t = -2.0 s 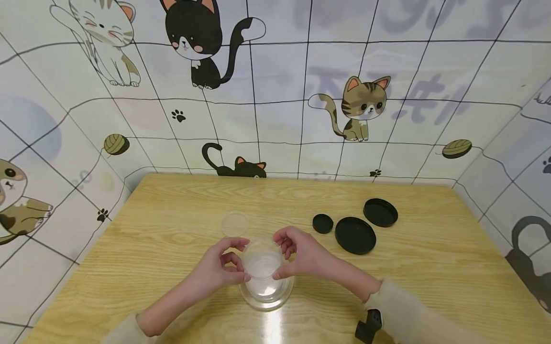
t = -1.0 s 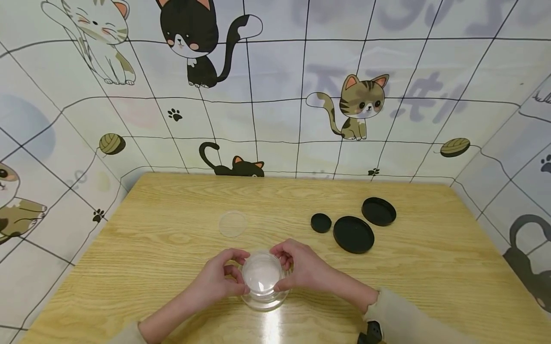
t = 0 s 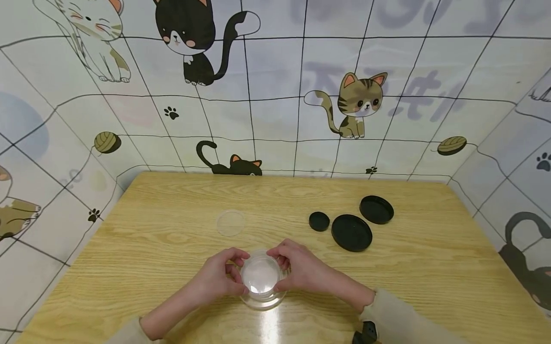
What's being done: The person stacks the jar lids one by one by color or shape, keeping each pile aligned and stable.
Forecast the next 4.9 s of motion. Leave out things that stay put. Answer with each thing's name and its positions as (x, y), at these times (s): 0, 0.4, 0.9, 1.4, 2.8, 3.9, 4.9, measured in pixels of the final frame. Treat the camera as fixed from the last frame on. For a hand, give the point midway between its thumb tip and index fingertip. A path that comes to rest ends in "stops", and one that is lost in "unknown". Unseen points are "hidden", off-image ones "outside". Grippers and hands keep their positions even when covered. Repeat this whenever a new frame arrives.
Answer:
left hand: (252, 275) (252, 277) (252, 276) (249, 274) (219, 221) (222, 223) (226, 227)
right hand: (273, 274) (273, 273) (273, 273) (273, 267) (251, 219) (243, 222) (244, 224)

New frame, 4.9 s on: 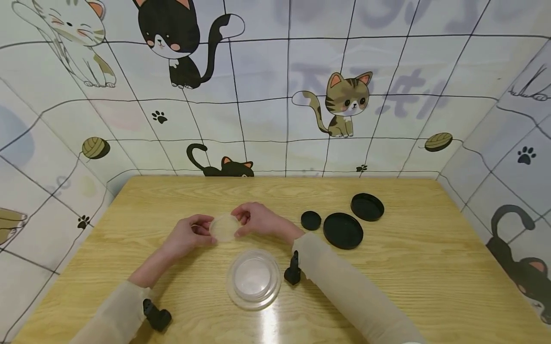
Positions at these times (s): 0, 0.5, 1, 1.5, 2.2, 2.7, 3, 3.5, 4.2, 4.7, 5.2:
small clear plastic lid: (225, 227) (228, 230) (237, 246) (247, 263) (250, 272) stops
left hand: (218, 229) (222, 232) (230, 250) (238, 266) (243, 276) (242, 276) (241, 277) (241, 276) (254, 262) (288, 253) (327, 246)
right hand: (236, 226) (241, 228) (251, 243) (259, 259) (264, 268) (263, 270) (263, 271) (262, 271) (295, 249) (343, 227) (368, 223)

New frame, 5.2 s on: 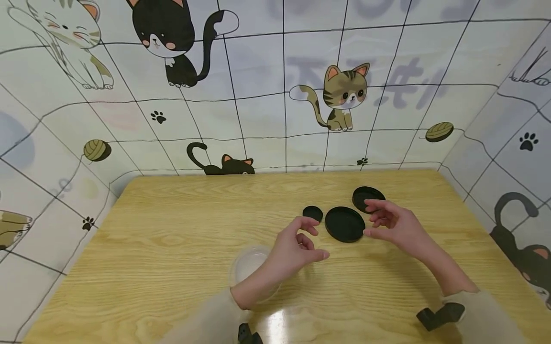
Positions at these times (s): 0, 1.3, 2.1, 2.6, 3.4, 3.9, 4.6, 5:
large black lid: (345, 224) (345, 224) (348, 231) (347, 233) (347, 233) (346, 234) (341, 255) (336, 266)
left hand: (328, 240) (336, 232) (338, 234) (337, 237) (339, 235) (337, 237) (330, 259) (326, 270)
right hand: (369, 217) (367, 223) (364, 229) (363, 233) (364, 234) (363, 234) (360, 255) (355, 265)

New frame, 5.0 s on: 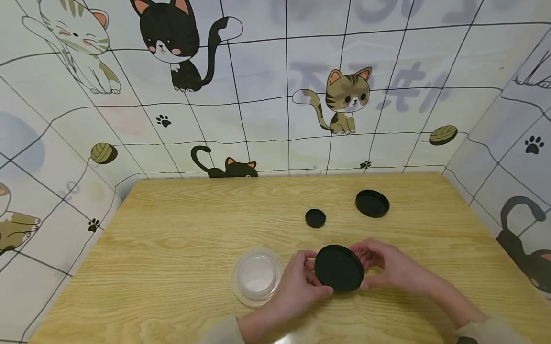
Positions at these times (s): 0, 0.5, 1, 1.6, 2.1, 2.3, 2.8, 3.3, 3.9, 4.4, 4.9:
left hand: (328, 273) (329, 276) (328, 277) (327, 278) (327, 278) (324, 272) (344, 223) (364, 187) (368, 186) (367, 185) (363, 194)
right hand: (358, 267) (357, 271) (357, 272) (357, 272) (357, 271) (358, 264) (382, 224) (405, 199) (400, 192) (396, 193) (390, 198)

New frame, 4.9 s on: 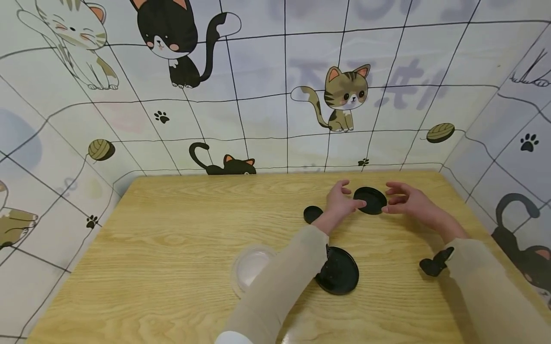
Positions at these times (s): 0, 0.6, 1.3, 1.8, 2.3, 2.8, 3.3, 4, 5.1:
medium black lid: (370, 200) (370, 200) (369, 204) (371, 202) (372, 204) (366, 210) (353, 231) (340, 250) (336, 267)
left hand: (361, 191) (363, 197) (364, 204) (366, 201) (367, 201) (359, 208) (345, 230) (331, 253) (327, 269)
right hand: (388, 195) (383, 201) (382, 205) (384, 204) (387, 206) (383, 213) (371, 231) (356, 250) (349, 265)

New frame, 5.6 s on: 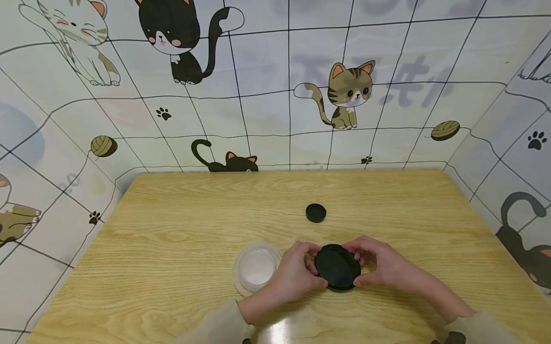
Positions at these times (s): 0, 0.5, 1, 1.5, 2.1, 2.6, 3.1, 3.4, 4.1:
small black lid: (316, 213) (316, 213) (316, 213) (316, 213) (316, 213) (319, 214) (319, 217) (319, 218) (330, 233)
left hand: (328, 268) (327, 268) (319, 221) (312, 200) (311, 205) (314, 211) (317, 215) (320, 216) (330, 232)
right hand: (350, 265) (350, 265) (351, 235) (336, 208) (329, 210) (327, 212) (327, 215) (329, 216) (342, 231)

